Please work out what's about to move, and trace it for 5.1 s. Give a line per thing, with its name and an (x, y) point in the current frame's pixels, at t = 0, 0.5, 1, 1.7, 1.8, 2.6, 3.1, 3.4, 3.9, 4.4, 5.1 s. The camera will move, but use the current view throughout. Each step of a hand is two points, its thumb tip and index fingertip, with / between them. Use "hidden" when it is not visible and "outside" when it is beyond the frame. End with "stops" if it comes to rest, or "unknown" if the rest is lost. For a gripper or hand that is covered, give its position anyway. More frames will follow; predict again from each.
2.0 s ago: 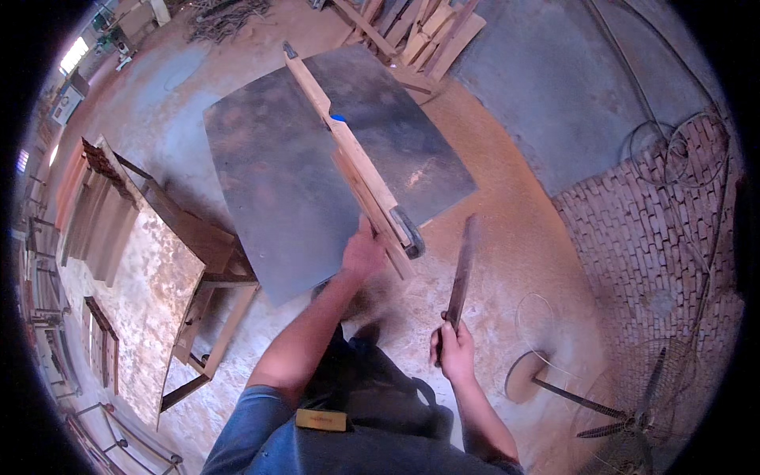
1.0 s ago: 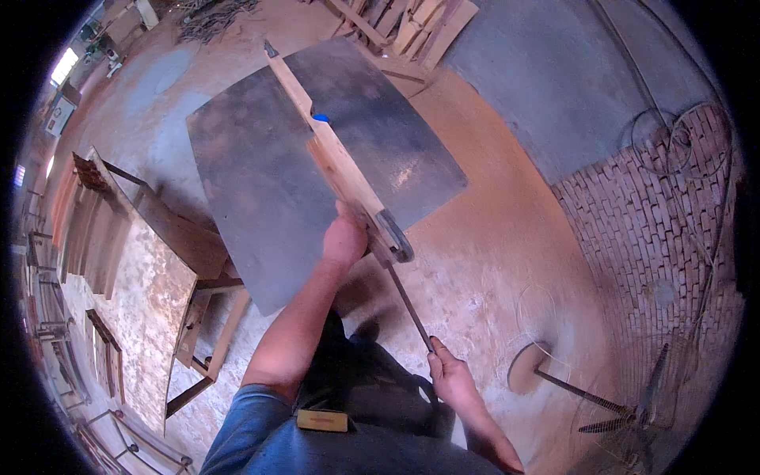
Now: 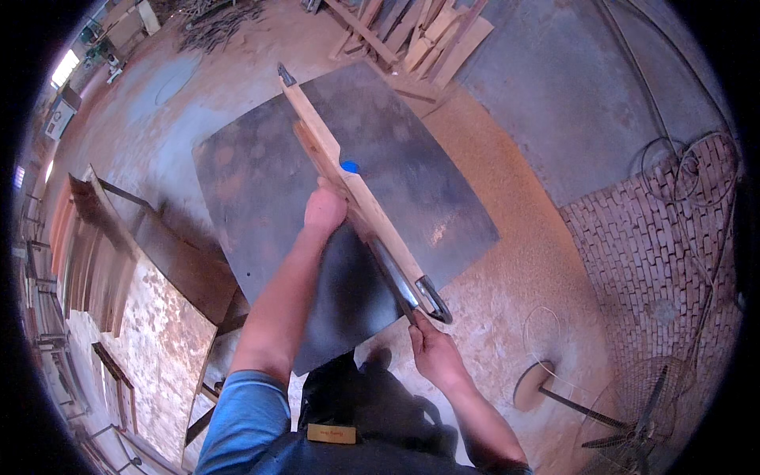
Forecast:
thin dark push stick: (394, 285) (355, 233) (338, 250) (379, 309) (376, 316) (306, 350) (244, 356) (220, 355) (202, 355) (207, 356) (254, 369)
brown slotted wooden slat: (332, 178) (311, 140) (293, 127) (241, 196) (210, 231) (149, 397) (140, 401) (130, 408) (138, 405) (131, 408) (131, 408)
left hand: (339, 191)/(326, 187) (316, 149)/(305, 150) (294, 141)/(293, 146) (241, 204)/(244, 202) (217, 248)/(221, 241) (144, 395)/(158, 384) (148, 405)/(139, 399) (136, 414)/(128, 407) (137, 414)/(128, 408) (118, 320)/(106, 308) (120, 313)/(114, 307)
right hand: (413, 329)/(416, 315) (374, 271)/(380, 261) (361, 297)/(367, 282) (402, 360)/(402, 343) (402, 365)/(401, 347) (346, 387)/(337, 368) (274, 390)/(272, 373) (242, 391)/(246, 373) (220, 392)/(225, 375) (225, 396)/(231, 379) (269, 413)/(280, 398)

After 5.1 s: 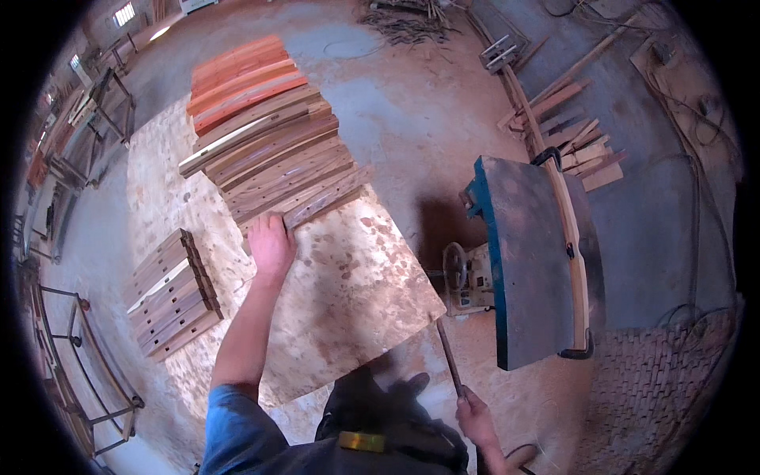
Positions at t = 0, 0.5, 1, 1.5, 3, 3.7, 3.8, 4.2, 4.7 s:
thin dark push stick: (450, 359) (505, 368) (546, 387) (554, 387) (555, 391) (561, 377) (561, 374) (563, 357) (564, 320)
slotted wooden slat with pale streak: (311, 207) (449, 292) (546, 325) (545, 316) (555, 309) (557, 298) (557, 296) (549, 275) (552, 240)
left hand: (285, 230)/(280, 219) (444, 316)/(449, 314) (537, 341)/(538, 336) (536, 316)/(542, 321) (554, 312)/(546, 303) (552, 300)/(545, 293) (552, 296)/(544, 290) (545, 276)/(535, 272) (547, 239)/(539, 239)
right hand: (459, 400)/(461, 390) (515, 406)/(514, 391) (545, 420)/(543, 408) (551, 419)/(551, 408) (556, 423)/(552, 415) (563, 406)/(562, 397) (564, 404)/(562, 395) (566, 386)/(563, 379) (568, 349)/(564, 343)

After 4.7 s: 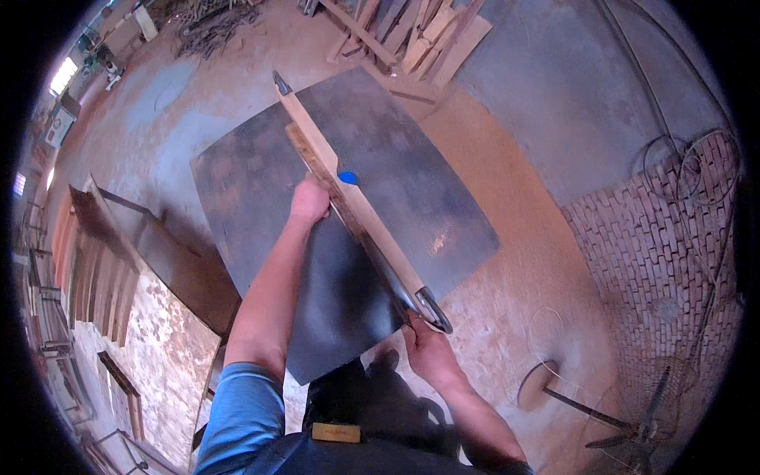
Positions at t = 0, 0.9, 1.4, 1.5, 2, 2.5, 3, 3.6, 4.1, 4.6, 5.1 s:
thin dark push stick: (387, 285) (322, 232) (365, 307) (366, 315) (367, 334) (255, 352) (229, 359) (244, 376) (270, 388) (264, 377) (348, 372)
slotted wooden slat with pale streak: (324, 180) (283, 129) (213, 259) (197, 299) (171, 404) (141, 424) (142, 416) (138, 421) (138, 421) (138, 421) hidden
brown slotted wooden slat: hidden hidden hidden hidden (118, 303) (118, 303) (118, 303) (118, 303) (119, 296) (131, 311) (183, 348)
left hand: (325, 181)/(320, 187) (297, 135)/(294, 144) (226, 264)/(227, 261) (210, 302)/(210, 298) (180, 406)/(179, 406) (148, 427)/(137, 421) (147, 424)/(136, 418) (123, 326)/(111, 313) (123, 313)/(115, 300) (139, 329)/(137, 324) (185, 359)/(198, 359)
right hand: (406, 329)/(409, 314) (346, 271)/(350, 258) (390, 355)/(390, 338) (391, 359)/(390, 343) (398, 371)/(401, 371) (287, 391)/(293, 392) (252, 396)/(259, 392) (255, 416)/(269, 402) (278, 427)/(293, 417) (279, 420)/(292, 405) (376, 416)/(379, 397)

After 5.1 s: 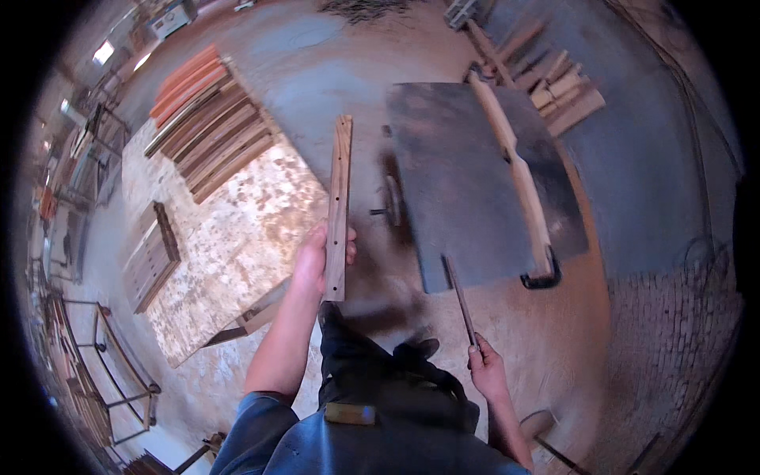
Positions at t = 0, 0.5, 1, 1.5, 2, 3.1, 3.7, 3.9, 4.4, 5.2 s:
thin dark push stick: (460, 303) (528, 342) (531, 338) (528, 329) (525, 292) (503, 185) (486, 238) (492, 250) (467, 263) (323, 263)
brown slotted wooden slat: (338, 208) (496, 255) (509, 232) (510, 229) (498, 196) (471, 118) (440, 118) (399, 147) (271, 248) (151, 266)
left hand: (322, 223)/(339, 228) (488, 256)/(491, 243) (505, 234)/(495, 225) (509, 233)/(493, 221) (495, 195)/(483, 189) (469, 118)/(460, 120) (433, 132)/(436, 135) (389, 164)/(395, 163) (274, 257)/(271, 254) (150, 277)/(145, 268)
right hand: (469, 350)/(473, 336) (523, 382)/(525, 371) (532, 383)/(533, 370) (533, 368)/(531, 359) (531, 329)/(529, 321) (508, 216)/(507, 212) (495, 279)/(496, 270) (500, 291)/(499, 282) (485, 306)/(479, 301) (341, 296)/(347, 286)

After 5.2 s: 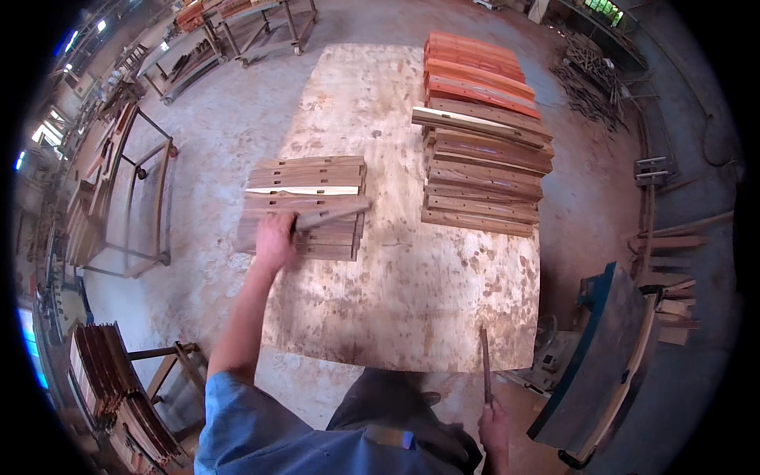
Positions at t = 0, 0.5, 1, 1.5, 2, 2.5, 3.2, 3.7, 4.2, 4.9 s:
thin dark push stick: (487, 368) (486, 369) (485, 367) (479, 365) (476, 371) (486, 379) (529, 442) (533, 471) outside outside
brown slotted wooden slat: (306, 222) (296, 162) (305, 167) (312, 161) (308, 159) (308, 159) (308, 159) hidden hidden hidden
brown slotted wooden slat: (481, 197) (481, 197) (481, 197) (481, 197) (481, 197) (487, 193) (550, 365) (581, 429) stops
left hand: (294, 232)/(296, 217) (286, 170)/(293, 154) (291, 171)/(295, 164) (339, 171)/(346, 156) (459, 202)/(466, 178) (462, 199)/(461, 187) (534, 370)/(540, 372) (571, 428)/(574, 437) (570, 430)/(565, 432) (578, 434)/(577, 425)
right hand: (486, 407)/(488, 397) (486, 408)/(485, 400) (484, 405)/(488, 400) (477, 402)/(482, 399) (473, 407)/(475, 405) (479, 419)/(481, 414) outside/(516, 465) outside outside outside

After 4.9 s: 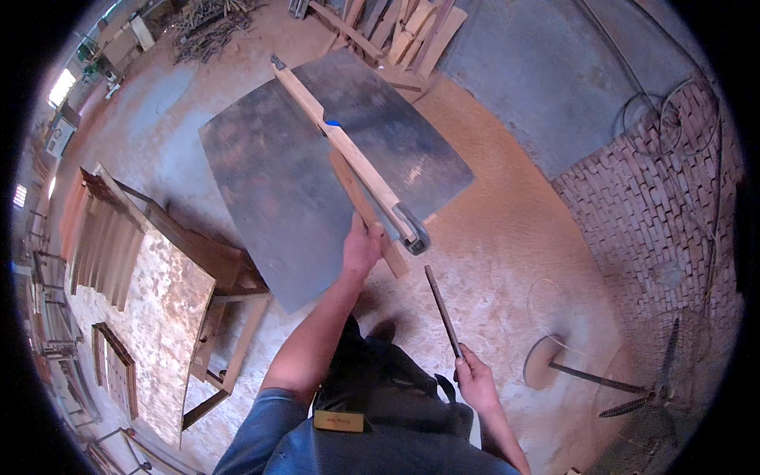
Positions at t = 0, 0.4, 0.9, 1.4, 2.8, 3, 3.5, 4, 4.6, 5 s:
thin dark push stick: (444, 312) (438, 310) (429, 296) (421, 286) (338, 173) (321, 146) (350, 233) (349, 261) (266, 307) (213, 325)
brown slotted wooden slat: (367, 213) (365, 197) (364, 196) (359, 191) (300, 112) (290, 98) (260, 123) (178, 258) (128, 355) (103, 368)
left hand: (376, 224)/(368, 220) (370, 207)/(359, 209) (367, 205)/(345, 190) (365, 203)/(341, 190) (301, 112)/(295, 116) (295, 103)/(286, 106) (263, 145)/(268, 132) (186, 261)/(186, 254) (142, 365)/(137, 362) (110, 374)/(105, 367)
right hand: (457, 361)/(460, 347) (455, 360)/(457, 344) (450, 342)/(451, 328) (444, 332)/(445, 319) (353, 202)/(359, 199) (334, 177)/(340, 172) (369, 276)/(373, 262) (377, 301)/(375, 288) (295, 338)/(295, 325) (229, 352)/(235, 339)

